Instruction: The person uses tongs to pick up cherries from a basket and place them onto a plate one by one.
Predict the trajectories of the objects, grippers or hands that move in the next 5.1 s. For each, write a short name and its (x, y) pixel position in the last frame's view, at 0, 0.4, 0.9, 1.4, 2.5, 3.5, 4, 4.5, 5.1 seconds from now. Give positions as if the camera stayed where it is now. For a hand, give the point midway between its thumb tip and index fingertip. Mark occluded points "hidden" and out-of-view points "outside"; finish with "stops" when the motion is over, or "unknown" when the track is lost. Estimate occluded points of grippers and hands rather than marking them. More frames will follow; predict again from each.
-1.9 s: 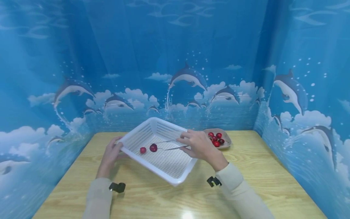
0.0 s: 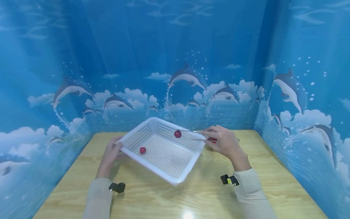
metal tongs: (201, 136) (214, 131) (225, 130) (234, 134) (238, 141) (227, 135) (221, 135) (213, 135) (208, 137)
dark red cherry: (178, 134) (190, 128) (202, 124) (213, 129) (219, 136) hidden hidden hidden hidden
right hand: (202, 138) (214, 134) (225, 133) (234, 136) (237, 143) (226, 135) (220, 136) (212, 137) (207, 138)

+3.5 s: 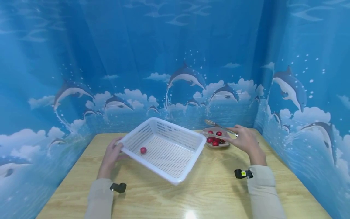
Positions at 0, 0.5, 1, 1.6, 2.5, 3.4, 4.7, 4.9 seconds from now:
metal tongs: (226, 134) (220, 134) (213, 134) (208, 136) (197, 140) (169, 134) (156, 140) (156, 139)
right hand: (225, 134) (219, 135) (212, 136) (207, 137) (196, 141) (169, 134) (156, 141) (156, 140)

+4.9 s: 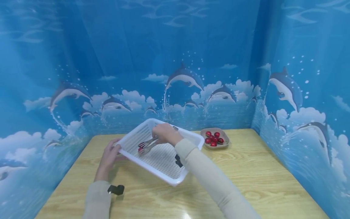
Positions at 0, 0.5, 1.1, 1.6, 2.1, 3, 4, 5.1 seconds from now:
metal tongs: (154, 140) (151, 133) (162, 137) (170, 143) (176, 146) (186, 144) (197, 138) (212, 132)
bright red cherry: (141, 150) (134, 141) (141, 143) (148, 146) (153, 149) (162, 144) (172, 136) (188, 128)
right hand: (154, 141) (152, 136) (162, 139) (170, 144) (175, 148) (185, 146) (196, 140) (211, 135)

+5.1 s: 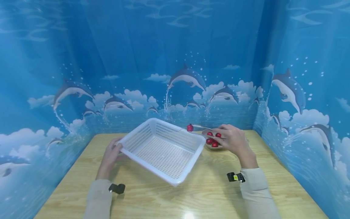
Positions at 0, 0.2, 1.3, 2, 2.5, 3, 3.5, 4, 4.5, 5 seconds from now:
metal tongs: (214, 133) (218, 132) (232, 135) (236, 138) (237, 139) (237, 141) (236, 138) (236, 134) (238, 139) (227, 151)
bright red cherry: (190, 128) (194, 126) (211, 128) (216, 131) (217, 132) (217, 135) hidden hidden hidden hidden
right hand: (213, 135) (217, 133) (231, 136) (236, 139) (235, 140) (234, 142) (235, 139) (234, 135) (238, 138) (228, 151)

